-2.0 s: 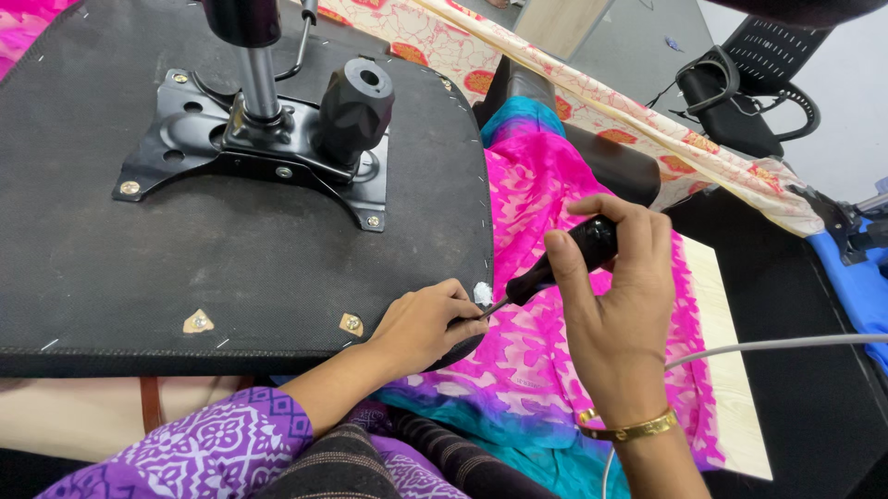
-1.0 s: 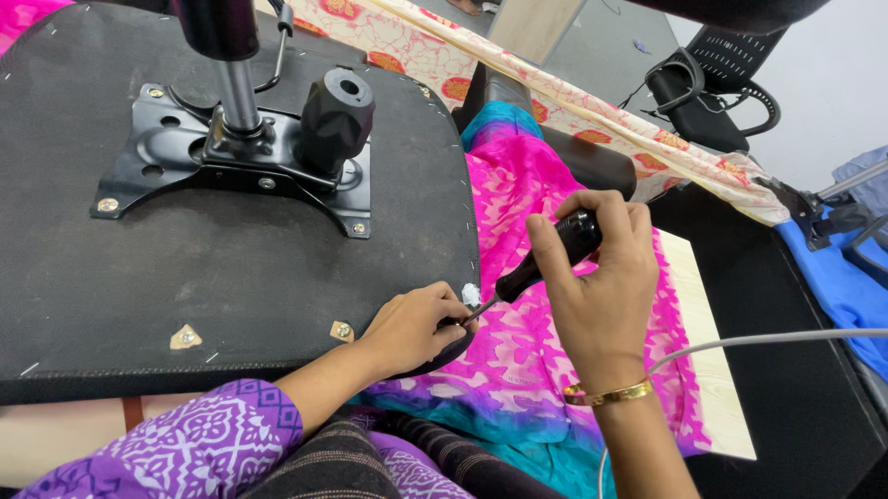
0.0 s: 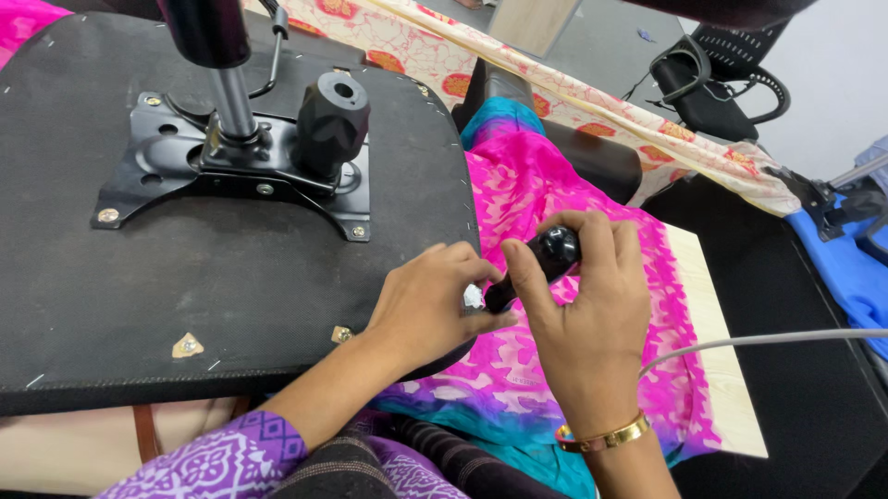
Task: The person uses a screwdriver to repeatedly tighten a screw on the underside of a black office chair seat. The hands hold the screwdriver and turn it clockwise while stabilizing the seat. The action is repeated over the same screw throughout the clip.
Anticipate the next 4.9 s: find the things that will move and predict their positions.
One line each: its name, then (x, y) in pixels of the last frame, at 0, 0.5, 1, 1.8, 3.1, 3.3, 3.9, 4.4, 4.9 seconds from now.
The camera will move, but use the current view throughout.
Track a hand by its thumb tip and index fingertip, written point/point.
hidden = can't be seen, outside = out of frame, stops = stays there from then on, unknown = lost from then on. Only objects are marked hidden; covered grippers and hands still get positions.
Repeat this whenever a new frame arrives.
black-handled screwdriver: (519, 280) (534, 262) (543, 264) (536, 276) (523, 272) (524, 269) (534, 271) (536, 276) (529, 279)
left hand: (509, 324)/(494, 282) (523, 297)/(537, 242) (554, 294)/(553, 204) (556, 315)/(545, 267) (537, 298)/(528, 280) (540, 299)/(527, 282) (541, 304)/(528, 289) stops
right hand: (510, 245)/(550, 230) (550, 267)/(557, 202) (559, 263)/(574, 203) (553, 244)/(583, 210) (520, 238)/(565, 219) (566, 261)/(564, 210) (581, 268)/(571, 227) (570, 253)/(583, 226) (534, 237)/(578, 224)

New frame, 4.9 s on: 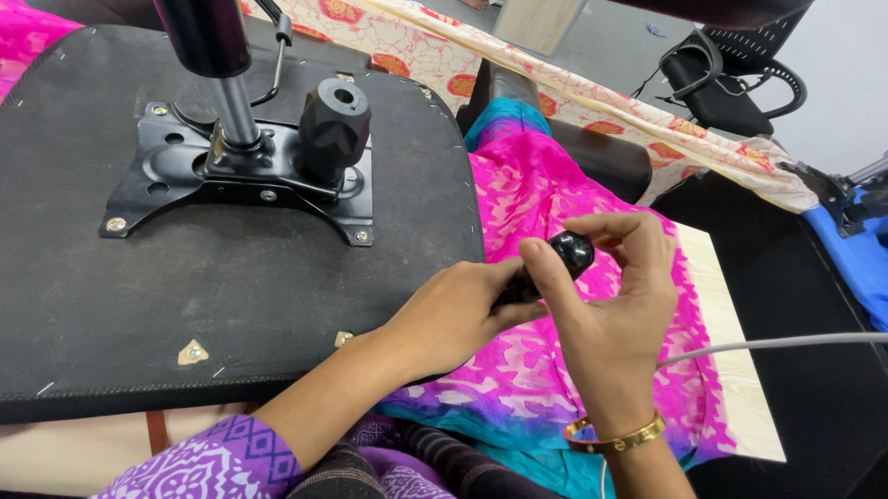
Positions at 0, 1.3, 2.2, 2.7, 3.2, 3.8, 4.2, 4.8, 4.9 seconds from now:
black-handled screwdriver: (527, 283) (528, 274) (533, 276) (533, 282) (526, 268) stops
left hand: (546, 309)/(529, 289) (468, 342)/(479, 297) (462, 355)/(474, 323) (472, 347)/(466, 329) (475, 349)/(461, 327) (472, 348)/(472, 331) stops
right hand: (529, 241)/(574, 226) (565, 246)/(555, 206) (603, 247)/(578, 211) (554, 241)/(569, 225) (558, 253)/(561, 212) (590, 247)/(551, 230) (535, 233)/(545, 217) (525, 235)/(545, 229) (532, 232)/(548, 224)

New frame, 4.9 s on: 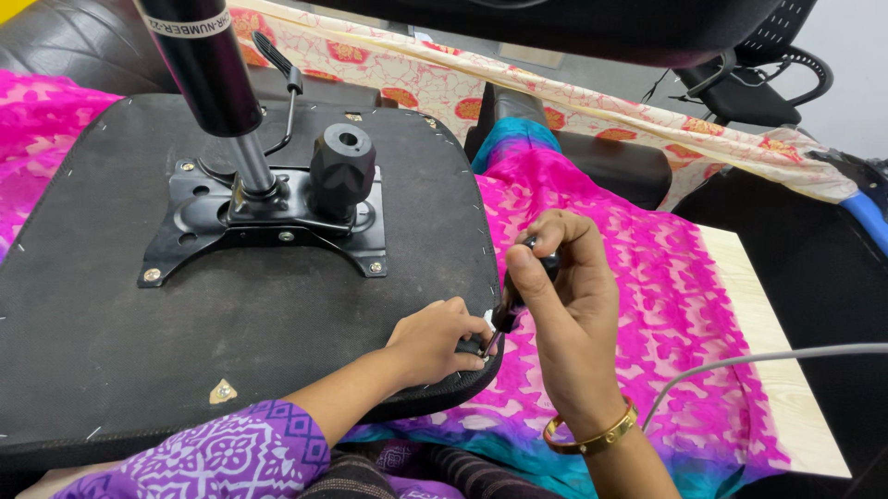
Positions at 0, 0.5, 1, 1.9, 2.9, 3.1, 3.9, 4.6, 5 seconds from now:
black-handled screwdriver: (512, 294) (514, 281) (528, 287) (532, 280) (535, 286) (536, 290) (538, 291) (539, 300) (539, 291)
left hand: (482, 370)/(486, 350) (483, 364)/(490, 354) (535, 316)/(517, 267) (551, 301)/(547, 250) (557, 303)/(547, 265) (568, 308)/(558, 273) (570, 312)/(565, 235) (573, 335)/(562, 270) (563, 316)/(543, 287)
right hand: (519, 255)/(534, 246) (535, 234)/(528, 226) (508, 236)/(545, 230) (569, 269)/(568, 236) (535, 272)/(580, 243) (547, 284)/(574, 246) (562, 291)/(571, 254) (550, 275)/(576, 236) (568, 299)/(572, 251)

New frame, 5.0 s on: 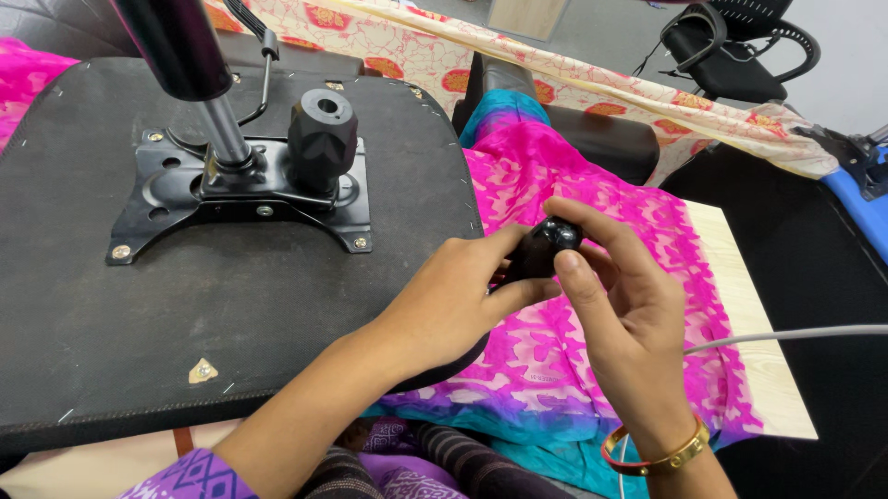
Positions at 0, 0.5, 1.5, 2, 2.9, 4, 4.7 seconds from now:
black-handled screwdriver: (527, 262) (517, 273) (503, 279) (523, 275) (529, 275) (526, 267) (530, 264)
left hand: (552, 288)/(532, 259) (541, 296)/(530, 266) (506, 317)/(507, 284) (491, 340)/(483, 312) (463, 351)/(472, 322) stops
right hand: (558, 269)/(563, 220) (529, 250)/(568, 214) (499, 258)/(557, 226) (539, 259)/(550, 216) (571, 240)/(554, 231) (601, 216)/(559, 213) (615, 212)/(569, 208)

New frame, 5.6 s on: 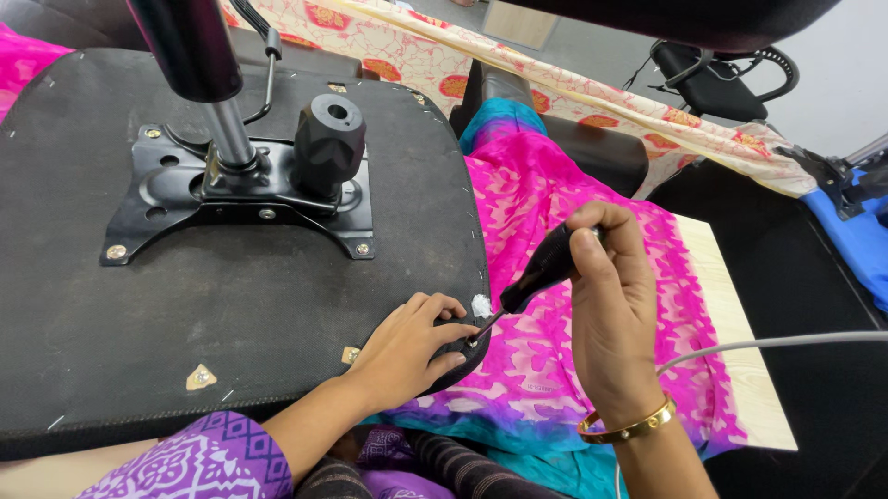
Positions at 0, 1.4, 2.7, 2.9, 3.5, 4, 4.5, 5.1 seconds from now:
left hand: (463, 363)/(474, 333) (463, 363)/(473, 336) (477, 347)/(482, 340) stops
right hand: (586, 239)/(579, 224) (591, 235)/(576, 227) (560, 249)/(561, 212) (601, 248)/(574, 213) (577, 243)/(573, 218) (610, 245)/(580, 225) (568, 254)/(576, 223) (605, 244)/(577, 214)

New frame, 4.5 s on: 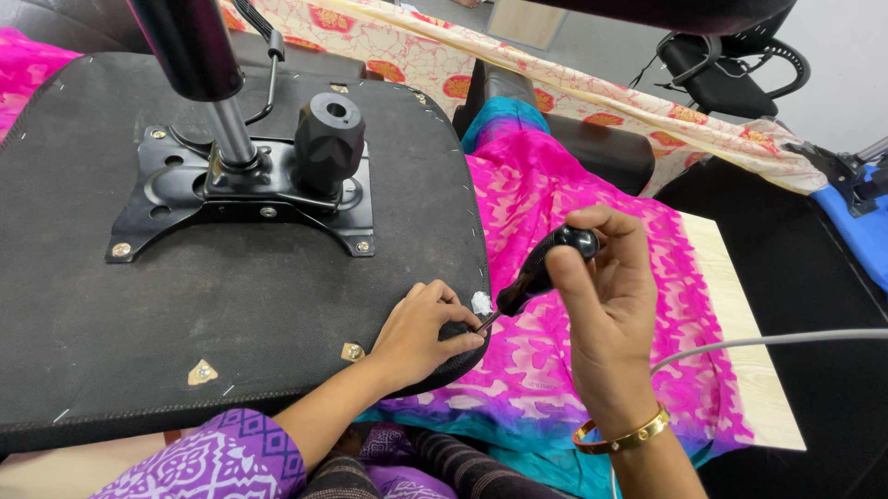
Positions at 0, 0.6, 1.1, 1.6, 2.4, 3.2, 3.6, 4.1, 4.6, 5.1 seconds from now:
right hand: (565, 246)/(573, 214) (601, 235)/(573, 205) (600, 235)/(575, 220) (575, 251)/(620, 274) (611, 229)/(580, 212) (590, 231)/(578, 203) (578, 235)/(574, 202) (570, 229)/(589, 203) (596, 247)/(585, 190) (575, 246)/(568, 204)

